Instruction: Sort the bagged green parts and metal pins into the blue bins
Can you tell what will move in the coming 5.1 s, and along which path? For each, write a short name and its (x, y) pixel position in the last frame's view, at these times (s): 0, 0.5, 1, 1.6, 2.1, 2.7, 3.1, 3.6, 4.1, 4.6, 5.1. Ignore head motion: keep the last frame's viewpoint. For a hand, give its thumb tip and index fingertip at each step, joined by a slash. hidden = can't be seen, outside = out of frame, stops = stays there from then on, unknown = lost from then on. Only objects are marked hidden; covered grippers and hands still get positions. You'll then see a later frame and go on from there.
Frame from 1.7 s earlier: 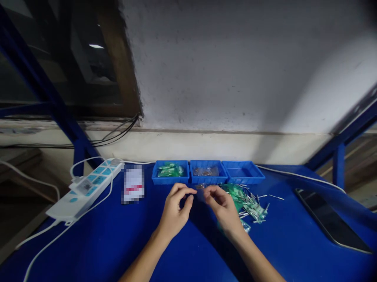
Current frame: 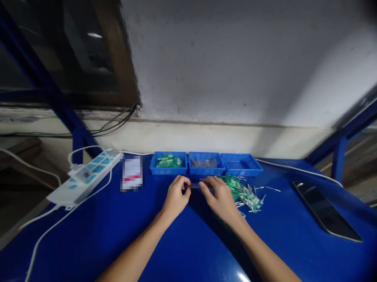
small clear bag of pins: (195, 186) (197, 183) (193, 184) (188, 186) (192, 189) (194, 180) (188, 190) (198, 188) (193, 186) (197, 186) (225, 166)
left hand: (187, 188)/(191, 186) (188, 186)/(196, 189) (191, 183)/(192, 181) (184, 176)/(191, 184) (191, 183)/(190, 177) (189, 185)/(194, 187) (189, 180)/(191, 184) (194, 191)/(200, 184) (190, 180)/(193, 186) (191, 184)/(194, 185) (199, 191)/(200, 181)
right hand: (202, 183)/(202, 187) (201, 184)/(201, 188) (197, 189)/(193, 188) (198, 189)/(195, 189) (200, 190)/(193, 186) (199, 186)/(198, 188) (195, 194)/(190, 194) (202, 182)/(200, 189) (198, 194)/(193, 193) (200, 187)/(198, 190) (236, 167)/(233, 171)

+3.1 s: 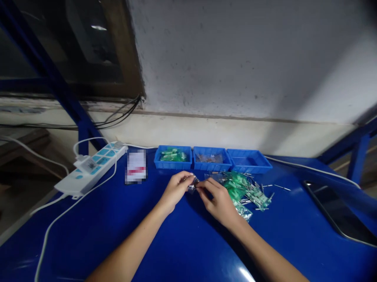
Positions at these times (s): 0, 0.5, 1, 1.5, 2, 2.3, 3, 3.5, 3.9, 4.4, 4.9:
small clear bag of pins: (193, 185) (204, 183) (198, 181) (202, 181) (234, 161) (223, 151) hidden hidden hidden hidden hidden
left hand: (194, 174)/(196, 179) (200, 186)/(206, 179) (196, 174)/(199, 181) (197, 179)/(200, 180) (204, 187)/(206, 176) (212, 193)/(211, 185) (195, 180)/(199, 180) (199, 181)/(203, 181) (198, 178)/(197, 179) (199, 183)/(202, 181) (199, 181)/(203, 181)
right hand: (200, 189)/(195, 188) (208, 177)/(205, 185) (204, 189)/(199, 188) (206, 182)/(203, 186) (246, 162)/(242, 167) (233, 161)/(233, 152) (208, 177)/(204, 178) (211, 179)/(209, 170) (208, 188)/(200, 182) (208, 182)/(206, 183) (210, 177)/(205, 182)

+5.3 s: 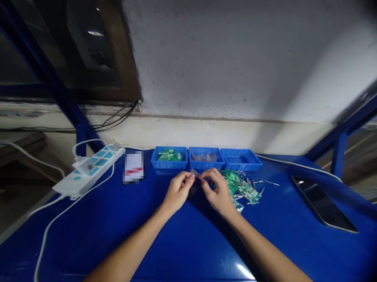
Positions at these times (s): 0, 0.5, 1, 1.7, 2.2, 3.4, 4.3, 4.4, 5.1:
small clear bag of pins: (196, 175) (199, 180) (198, 177) (196, 172) (210, 164) hidden hidden hidden hidden
left hand: (193, 176)/(197, 180) (193, 181)/(200, 176) (192, 175)/(194, 175) (191, 173)/(193, 175) (196, 185)/(197, 173) (188, 171)/(193, 177) (183, 173)/(186, 172) (185, 176)/(186, 174) (185, 179)/(187, 180)
right hand: (203, 179)/(200, 180) (203, 173)/(198, 177) (203, 184)/(192, 180) (203, 182)/(193, 178) (218, 164)/(214, 171) (201, 177)/(200, 178) (201, 177)/(197, 175) (202, 176)/(199, 174) (194, 186)/(189, 180)

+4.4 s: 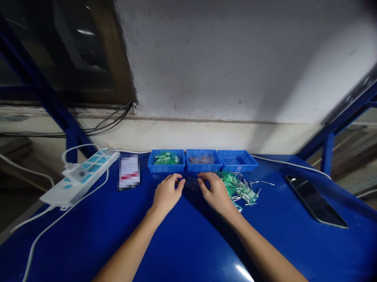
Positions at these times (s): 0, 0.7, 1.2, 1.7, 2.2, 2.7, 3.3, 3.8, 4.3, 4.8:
small clear bag of pins: (191, 185) (188, 181) (194, 179) (193, 177) (192, 180) (196, 179) (196, 182) (210, 158) hidden hidden
pile of loose metal pins: (246, 190) (246, 190) (246, 190) (246, 190) (246, 190) (246, 190) (246, 190) (246, 190) (243, 185) (236, 190)
left hand: (183, 180)/(183, 177) (183, 183)/(185, 183) (190, 180)/(193, 181) (184, 177)/(189, 175) (187, 174)/(193, 180) stops
right hand: (200, 180)/(196, 177) (192, 190)/(187, 184) (199, 178)/(195, 177) (200, 177)/(193, 180) (202, 183)/(195, 183) (201, 175)/(198, 181) (198, 178)/(195, 185) (215, 155)/(216, 153) (248, 185)/(248, 176) (228, 183)/(228, 173)

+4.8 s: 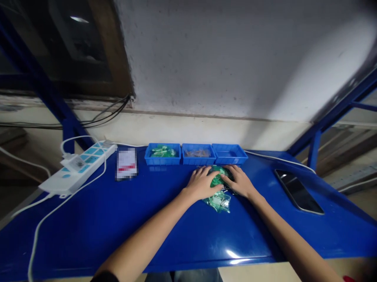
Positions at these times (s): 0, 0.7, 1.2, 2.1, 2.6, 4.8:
green bag of parts: hidden hidden (184, 177) (193, 175) (193, 177) (190, 175)
green bag of parts: (219, 201) (210, 211) (207, 220) stops
green bag of parts: hidden (206, 197) (194, 203) (188, 207) stops
pile of loose metal pins: (229, 182) hidden hidden (212, 197) stops
left hand: (224, 187)/(221, 172) (201, 192)/(203, 182) (179, 170)/(184, 170) (188, 176)/(187, 174) (187, 175)/(187, 175) (182, 173)/(183, 177)
right hand: (222, 176)/(222, 167) (206, 182)/(210, 175) (194, 183)/(195, 173) (201, 170)/(204, 177) (198, 174)/(199, 176) unknown

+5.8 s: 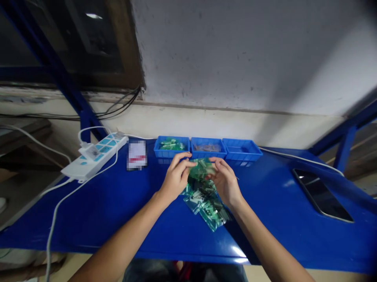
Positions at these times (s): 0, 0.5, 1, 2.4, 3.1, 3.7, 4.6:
green bag of parts: (201, 170) (210, 167) (203, 175) (196, 168) (172, 145) stops
green bag of parts: (205, 190) (205, 190) (205, 190) (205, 190) (198, 175) (203, 175) (210, 171)
pile of loose metal pins: (222, 178) (226, 178) (230, 179) (230, 179) (230, 179) hidden hidden
left hand: (188, 167)/(197, 166) (189, 159)/(197, 168) (195, 169)/(199, 168) (195, 164)/(198, 168) (189, 146)/(188, 147) (193, 174)/(189, 170) (200, 176)/(209, 176)
right hand: (212, 162)/(210, 159) (216, 172)/(216, 175) (208, 168)/(204, 177) (205, 180)/(192, 170) (200, 180)/(199, 170) (208, 169)/(204, 170) (215, 162)/(204, 166)

